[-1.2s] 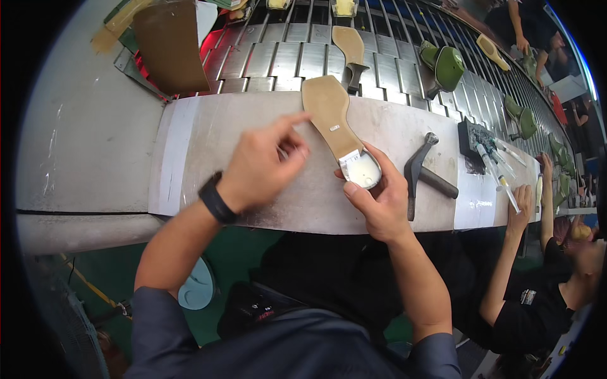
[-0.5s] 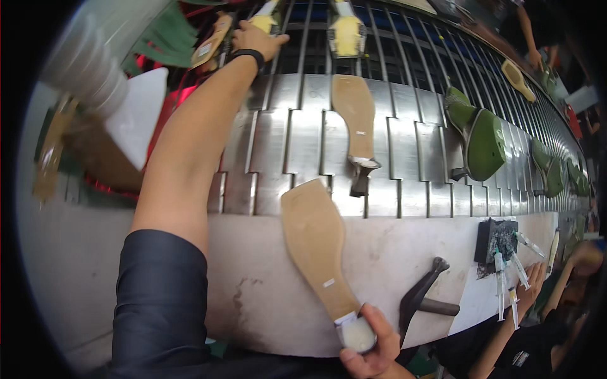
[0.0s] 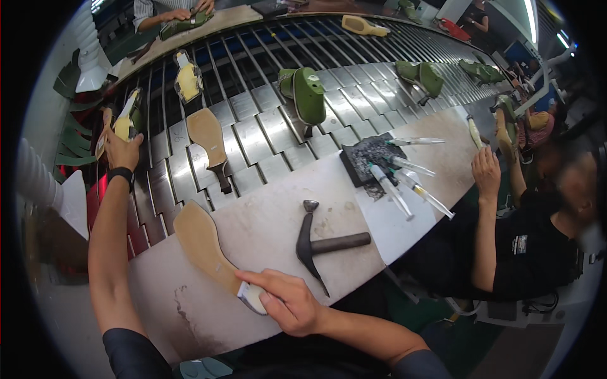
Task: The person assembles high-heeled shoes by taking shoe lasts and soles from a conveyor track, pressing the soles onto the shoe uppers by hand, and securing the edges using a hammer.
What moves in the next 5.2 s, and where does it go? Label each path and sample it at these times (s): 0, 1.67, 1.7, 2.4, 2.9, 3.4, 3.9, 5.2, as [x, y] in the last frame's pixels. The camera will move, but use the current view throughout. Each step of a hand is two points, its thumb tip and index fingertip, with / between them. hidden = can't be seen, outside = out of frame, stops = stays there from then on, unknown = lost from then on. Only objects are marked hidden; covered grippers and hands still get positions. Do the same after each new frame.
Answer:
tan sole with metallic heel: [214, 256] [261, 205] [259, 204] [276, 190] [260, 224] [258, 241] [259, 246] [300, 271]
green shoe last with metallic upper: [128, 116] [170, 278] [170, 278] [170, 278] [170, 278] [170, 278] [170, 278] [136, 323]
right hand: [263, 297]/[243, 271] [274, 262]/[279, 237] [275, 261]/[279, 236] [262, 290]/[258, 278] [234, 286]/[261, 302] [263, 331]/[257, 328] outside/[247, 367] [324, 325]/[326, 312]

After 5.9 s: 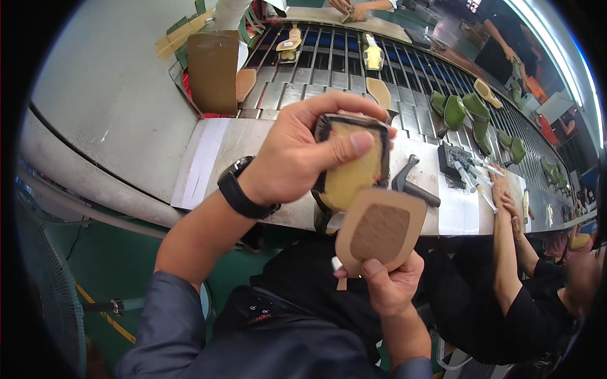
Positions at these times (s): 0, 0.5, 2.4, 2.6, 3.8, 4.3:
tan sole with metallic heel: [377, 237] [356, 215] [387, 182] [387, 184] [268, 222] [260, 213]
green shoe last with metallic upper: [349, 171] [319, 163] [339, 181] [340, 183] [293, 188] [290, 189]
left hand: [371, 136]/[381, 107] [336, 194]/[373, 136] [340, 85]/[384, 94] [345, 98]/[383, 94] [262, 166]/[236, 144] [254, 154]/[231, 137]
right hand: [375, 252]/[363, 239] [355, 227]/[334, 220] [397, 167]/[369, 160] [393, 170]/[369, 164] [283, 229]/[290, 232] [279, 221]/[296, 221]

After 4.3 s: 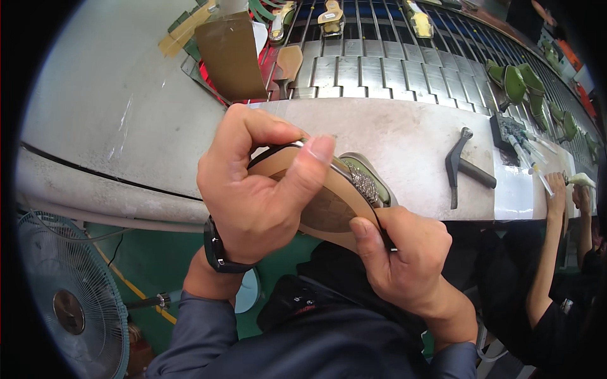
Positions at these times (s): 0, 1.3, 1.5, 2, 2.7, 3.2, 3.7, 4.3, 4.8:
tan sole with metallic heel: [327, 210] [373, 211] [363, 200] [364, 195] [394, 185] [391, 184] [369, 164] [379, 192] [381, 185]
green shoe last with metallic upper: [362, 182] [355, 176] [346, 175] [347, 181] [369, 177] [369, 176] [360, 149] [367, 167] [369, 162]
left hand: [321, 146]/[290, 129] [347, 93]/[386, 133] [333, 95]/[386, 134] [350, 92]/[386, 124] [396, 99]/[397, 109] [397, 92]/[398, 106] [336, 166]/[323, 140] [356, 195]/[343, 171] [354, 188]/[346, 170]
right hand: [352, 221]/[372, 219] [386, 197]/[394, 176] [382, 178]/[378, 153] [379, 159]/[377, 138] [374, 134]/[395, 145] [371, 151]/[382, 137] [373, 170]/[383, 136] [387, 190]/[392, 178] [380, 188]/[388, 173]

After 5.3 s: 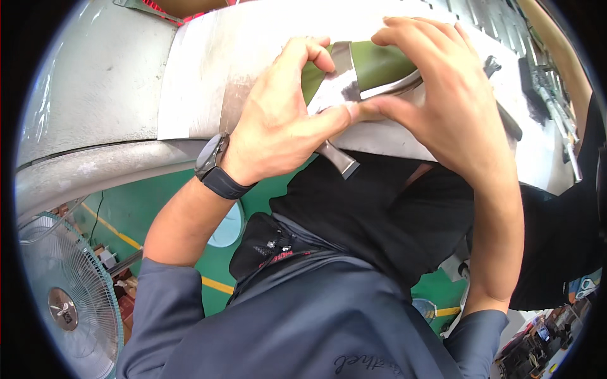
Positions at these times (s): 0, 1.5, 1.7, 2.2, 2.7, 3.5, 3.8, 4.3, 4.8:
tan sole with metallic heel: [389, 98] [405, 105] [419, 101] [422, 93] [427, 97] [421, 101] [427, 93] [409, 112] [398, 121]
green shoe last with metallic upper: [368, 68] [390, 83] [399, 85] [402, 74] [411, 83] [412, 82] [411, 83] [379, 94] [381, 90]
black cobbler's hammer: [501, 109] [505, 137] [530, 107] [511, 38] [510, 27] [513, 85] [463, 145] [433, 152] [434, 145]
left hand: [349, 107]/[326, 68] [411, 110]/[428, 24] [407, 111]/[431, 26] [397, 117]/[431, 30] [404, 116]/[422, 18] [406, 124]/[419, 19] [401, 129]/[421, 20] [404, 92]/[398, 50] [408, 91]/[401, 47]
right hand: [393, 96]/[393, 49] [473, 105]/[476, 85] [489, 96]/[478, 80] [482, 69]/[469, 56] [476, 54]/[467, 42] [454, 101]/[462, 76] [411, 137]/[432, 110] [398, 154]/[417, 121] [388, 162]/[394, 129]

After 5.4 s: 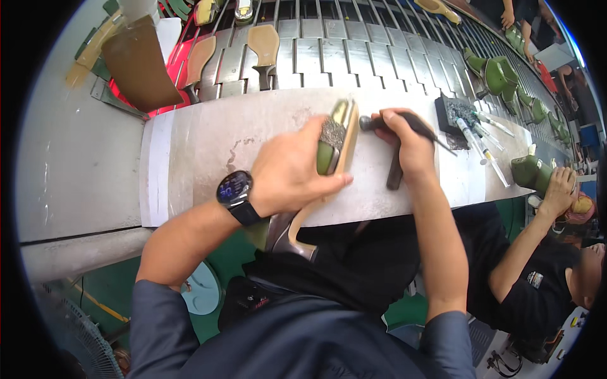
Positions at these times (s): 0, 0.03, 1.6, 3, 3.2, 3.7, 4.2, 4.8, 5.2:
tan sole with metallic heel: [327, 185] [326, 174] [311, 169] [317, 171] [324, 176] [327, 183] [313, 171] [315, 175] [320, 176]
green shoe last with metallic upper: [321, 166] [316, 155] [277, 172] [276, 174] [282, 175] [280, 180] [272, 170] [272, 174] [280, 172]
black cobbler's hammer: [403, 133] [402, 133] [384, 230] [381, 171] [371, 151] [359, 122] [370, 279] [387, 222] [381, 189]
left hand: [342, 171]/[323, 110] [340, 164]/[319, 97] [313, 223]/[295, 195] [308, 230]/[301, 213] [316, 244]/[309, 221] [316, 251]/[309, 224] [300, 215]/[296, 201] [305, 223]/[298, 208] [321, 226]/[298, 197]
right hand: [388, 111]/[383, 111] [390, 113]/[384, 113] [360, 229]/[354, 212] [346, 168]/[336, 154] [333, 143]/[326, 134] [307, 114]/[315, 120] [319, 279]/[315, 254] [333, 207]/[347, 189] [331, 183]/[332, 175]

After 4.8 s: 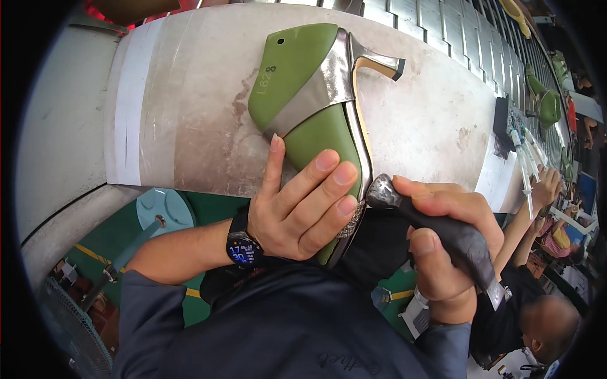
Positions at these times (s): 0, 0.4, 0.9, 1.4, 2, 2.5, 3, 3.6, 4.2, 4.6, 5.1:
tan sole with metallic heel: [365, 142] [369, 144] [370, 142] [334, 169] [344, 190] [459, 37] [474, 54] stops
green shoe last with metallic upper: [315, 133] [325, 132] [326, 136] [308, 158] [378, 164] [478, 30] [492, 41] stops
black cobbler's hammer: [446, 237] [433, 181] [442, 215] [446, 201] [448, 154] stops
tan sole with metallic heel: outside outside outside outside outside outside outside [432, 9] [449, 30] [438, 22] [485, 61]
green shoe last with metallic upper: hidden hidden hidden hidden hidden hidden hidden hidden outside hidden [259, 97]
left hand: [342, 207]/[349, 196] [352, 206]/[350, 178] [341, 186]/[358, 162] [337, 220]/[242, 142] [240, 118]/[266, 78] [307, 156]/[307, 138] [322, 136]/[320, 107] [432, 17]/outside outside unknown
right hand: [419, 225]/[425, 191] [395, 167]/[394, 153] [413, 231]/[414, 196] [441, 188]/[457, 162] [460, 213]/[414, 161] [478, 38]/[489, 45] [414, 71]/[421, 64] [446, 15]/[442, 8] [441, 47]/[432, 33] [437, 37]/[435, 20] [441, 82]/[474, 57]

